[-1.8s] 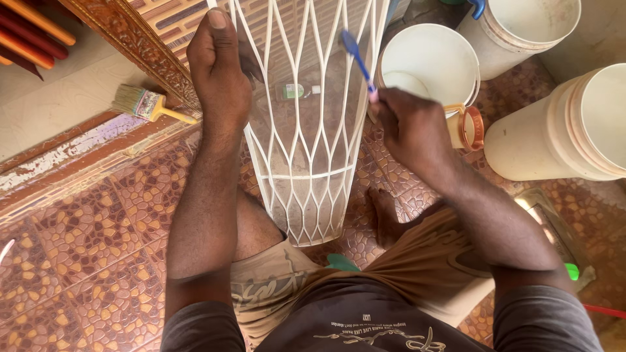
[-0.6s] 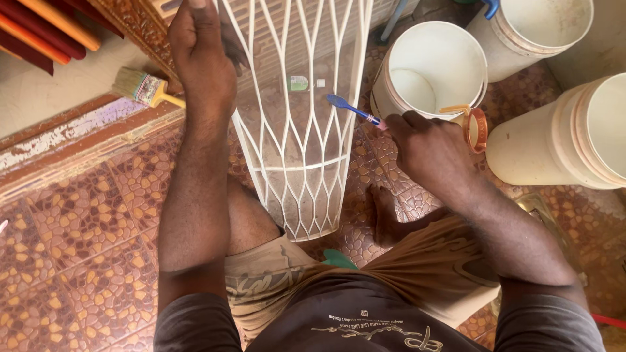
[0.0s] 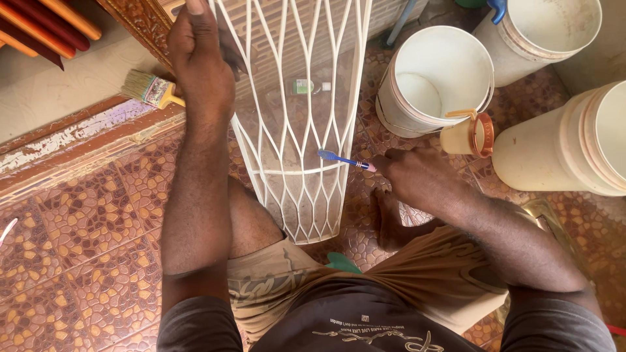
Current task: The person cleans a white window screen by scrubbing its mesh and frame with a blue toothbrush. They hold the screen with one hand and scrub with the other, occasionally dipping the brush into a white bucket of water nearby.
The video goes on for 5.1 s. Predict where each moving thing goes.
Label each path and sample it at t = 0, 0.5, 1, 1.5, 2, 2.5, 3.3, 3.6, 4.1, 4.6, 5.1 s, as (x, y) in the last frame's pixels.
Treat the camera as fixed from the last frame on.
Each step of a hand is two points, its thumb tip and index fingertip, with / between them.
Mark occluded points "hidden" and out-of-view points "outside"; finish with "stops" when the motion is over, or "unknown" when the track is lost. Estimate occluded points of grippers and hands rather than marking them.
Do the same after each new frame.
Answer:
white mesh window screen: (295, 83) (294, 82) (306, 85) (311, 87) (308, 86) (310, 87) (294, 83) stops
blue and pink toothbrush: (368, 166) (368, 156) (374, 152) (375, 135) (377, 111) (376, 143) (467, 55) (452, 80) (460, 96) (453, 77) (443, 67)
left hand: (193, 7)/(220, 34) (190, 4)/(220, 34) (218, 8)/(241, 41) (219, 4)/(244, 40) (216, 6)/(237, 42) (218, 8)/(240, 45) (192, 6)/(220, 37) (194, 10)/(219, 41) (187, 11)/(208, 49) (189, 14)/(212, 44) (195, 9)/(220, 48)
right hand: (387, 178)/(382, 163) (394, 162)/(381, 156) (405, 149)/(385, 148) (402, 135)/(388, 133) (403, 116)/(389, 110) (403, 141)/(390, 138) (470, 70)/(447, 69) (455, 76)/(435, 98) (503, 52)/(453, 100) (421, 96)/(442, 97) (435, 67)/(429, 80)

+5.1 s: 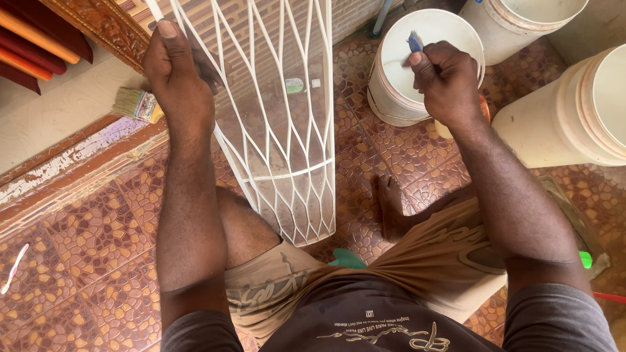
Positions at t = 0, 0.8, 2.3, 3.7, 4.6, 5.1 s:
white mesh window screen: (272, 88) (273, 90) (308, 96) (326, 70) (318, 64) (321, 72)
blue and pink toothbrush: (421, 53) (430, 57) (405, 125) (478, 69) (450, 101) (467, 65)
left hand: (163, 26)/(194, 61) (164, 29)/(194, 61) (235, 49)/(243, 51) (285, 100)/(275, 99) (272, 92)/(267, 83) (277, 95)/(271, 91)
right hand: (411, 53)/(409, 67) (418, 52)/(418, 65) (374, 120)/(372, 105) (447, 71)/(434, 66) (411, 112)/(404, 109) (438, 76)/(435, 67)

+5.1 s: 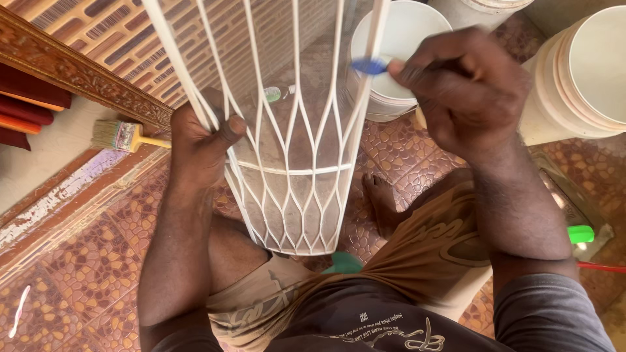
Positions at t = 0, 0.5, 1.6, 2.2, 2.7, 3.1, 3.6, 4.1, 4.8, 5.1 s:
white mesh window screen: (284, 93) (279, 91) (274, 97) (268, 93) (262, 93) (248, 87) (256, 87) (262, 82) (264, 87) (258, 85)
blue and pink toothbrush: (421, 70) (423, 108) (404, 127) (419, 103) (398, 116) (360, 117) (360, 147) (356, 115) (362, 123) (355, 118)
left hand: (241, 124)/(237, 118) (238, 121)/(230, 121) (222, 125)/(218, 121) (223, 121)/(217, 117) (220, 118)/(212, 117) (211, 105)/(204, 106) (209, 111)/(204, 108) (222, 105)/(217, 102) (222, 104)/(220, 106) (217, 110)/(216, 106)
right hand: (396, 84)/(387, 78) (380, 123)/(373, 125) (384, 130)/(381, 125) (376, 107)/(386, 120) (381, 110)/(372, 105) (363, 136)/(339, 107) (361, 149)/(370, 141) (355, 132)/(362, 131) (362, 132)/(368, 131) (359, 131)/(363, 128)

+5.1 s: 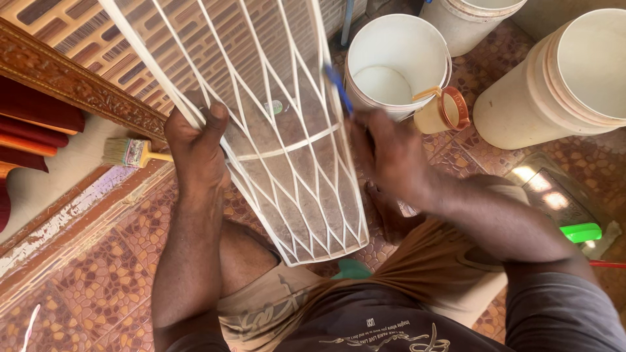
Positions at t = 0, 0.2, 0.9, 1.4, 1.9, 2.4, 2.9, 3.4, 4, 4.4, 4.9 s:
white mesh window screen: (257, 83) (250, 87) (250, 83) (254, 81) (246, 85) (241, 81) (253, 87) (267, 92) (262, 90) (265, 96) (261, 93)
blue and pink toothbrush: (351, 113) (355, 161) (357, 157) (373, 127) (358, 162) (347, 150) (364, 102) (359, 116) (388, 113) (387, 115) (406, 111)
left hand: (219, 107)/(218, 105) (210, 110)/(208, 110) (200, 105)/(199, 92) (203, 107)/(203, 103) (204, 109)/(201, 99) (199, 111)/(196, 103) (216, 115)/(211, 109) (223, 104)/(216, 107) (223, 108)/(217, 108) (229, 111)/(223, 115) (218, 112)/(212, 105)
right hand: (356, 126)/(360, 123) (358, 170)/(362, 166) (356, 158)/(359, 149) (371, 137)/(377, 130) (365, 170)/(361, 157) (348, 159)/(351, 146) (360, 113)/(364, 111) (360, 120)/(362, 109) (378, 116)/(384, 117) (369, 116)/(376, 116) (393, 119)/(402, 118)

